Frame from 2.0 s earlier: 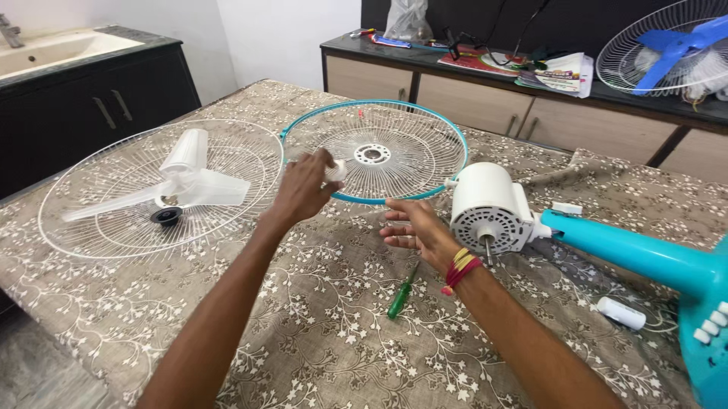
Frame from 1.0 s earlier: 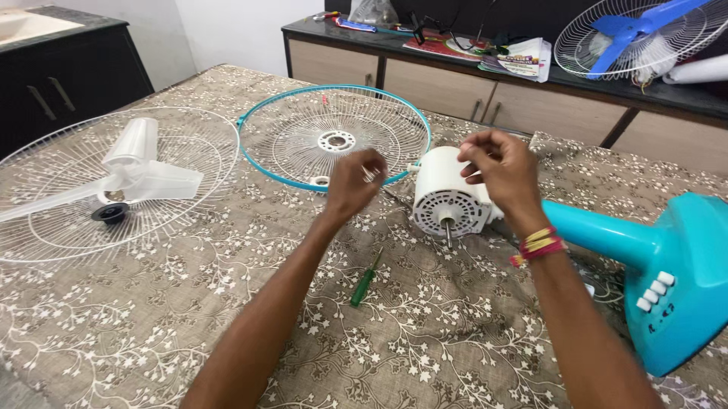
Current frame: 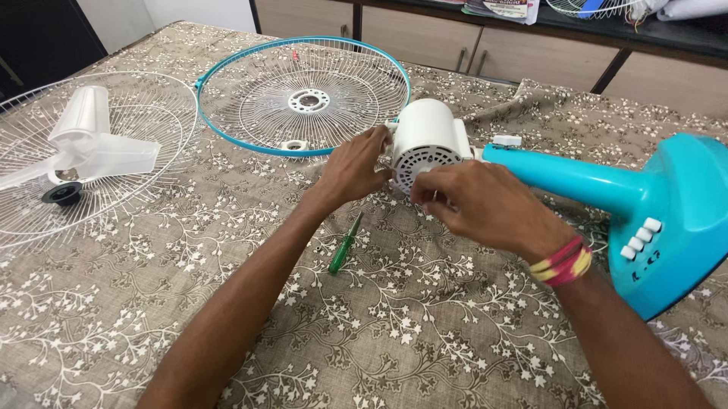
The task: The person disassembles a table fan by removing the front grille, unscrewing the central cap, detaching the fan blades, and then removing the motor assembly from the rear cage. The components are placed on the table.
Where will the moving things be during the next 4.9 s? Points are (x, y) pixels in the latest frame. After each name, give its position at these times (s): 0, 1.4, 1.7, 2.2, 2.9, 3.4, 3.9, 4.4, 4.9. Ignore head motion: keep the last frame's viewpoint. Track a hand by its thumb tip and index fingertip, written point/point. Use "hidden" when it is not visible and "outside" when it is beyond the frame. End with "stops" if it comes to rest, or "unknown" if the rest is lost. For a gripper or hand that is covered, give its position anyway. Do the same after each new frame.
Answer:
teal table fan body with white motor: (540, 170) (577, 180) (574, 180) (568, 177) (555, 178) (550, 175) (543, 173) (539, 169) (557, 177)
left hand: (391, 175)/(384, 143) (418, 158)/(399, 140) (423, 170)/(406, 148) (421, 184)/(430, 134) (403, 207)/(435, 129) (413, 180)/(447, 121) (413, 176)/(449, 108) (426, 183)/(450, 111) (421, 183)/(448, 112)
right hand: (436, 203)/(427, 196) (476, 174)/(475, 146) (469, 184)/(483, 158) (472, 185)/(483, 158) (427, 186)/(441, 143) (436, 167)/(428, 146) (433, 176)/(428, 148) (429, 179)/(426, 146) (499, 174)/(502, 165)

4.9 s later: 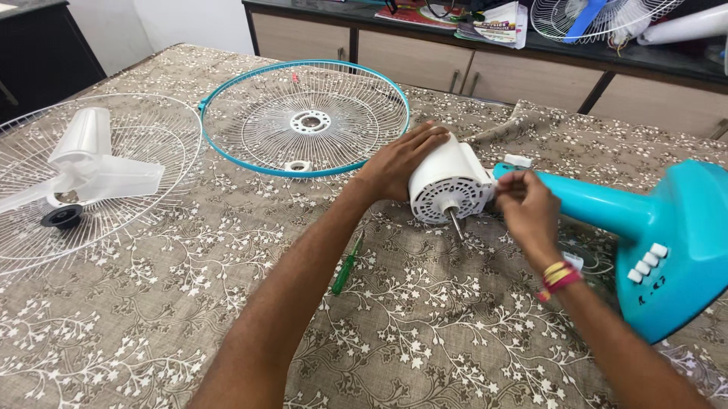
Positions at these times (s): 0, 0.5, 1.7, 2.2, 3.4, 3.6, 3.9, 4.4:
teal table fan body with white motor: (557, 195) (547, 188) (572, 167) (544, 172) (541, 204) (553, 209) stops
left hand: (421, 202)/(446, 133) (423, 204)/(444, 132) (455, 191)/(427, 123) (435, 185)/(414, 128) (423, 242)/(436, 182) (423, 242)/(434, 184) (428, 224)/(436, 200) (428, 232)/(431, 178)
right hand: (498, 192)/(500, 183) (481, 204)/(474, 204) (520, 183)/(529, 166) (550, 174)/(552, 160) (512, 214)/(523, 161) (517, 228)/(506, 180) (528, 215)/(520, 176) (534, 220)/(520, 178)

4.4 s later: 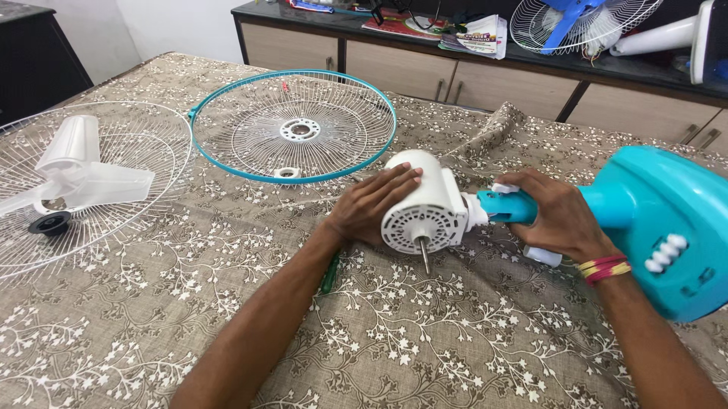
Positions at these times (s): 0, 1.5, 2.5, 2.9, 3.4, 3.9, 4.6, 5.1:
teal table fan body with white motor: (529, 207) (526, 178) (524, 180) (527, 187) (526, 187) (527, 188) (535, 191) (530, 201)
left hand: (414, 234)/(415, 181) (429, 197)/(400, 142) (429, 199)/(400, 141) (435, 211)/(406, 131) (435, 209)/(407, 134) (437, 210)/(410, 134) (437, 215)/(413, 140) (434, 220)/(421, 145)
right hand: (513, 221)/(500, 180) (493, 185)/(504, 158) (493, 189)/(502, 158) (500, 204)/(499, 168) (495, 204)/(491, 161) (476, 190)/(477, 141) (471, 187)/(462, 154) (467, 207)/(466, 168)

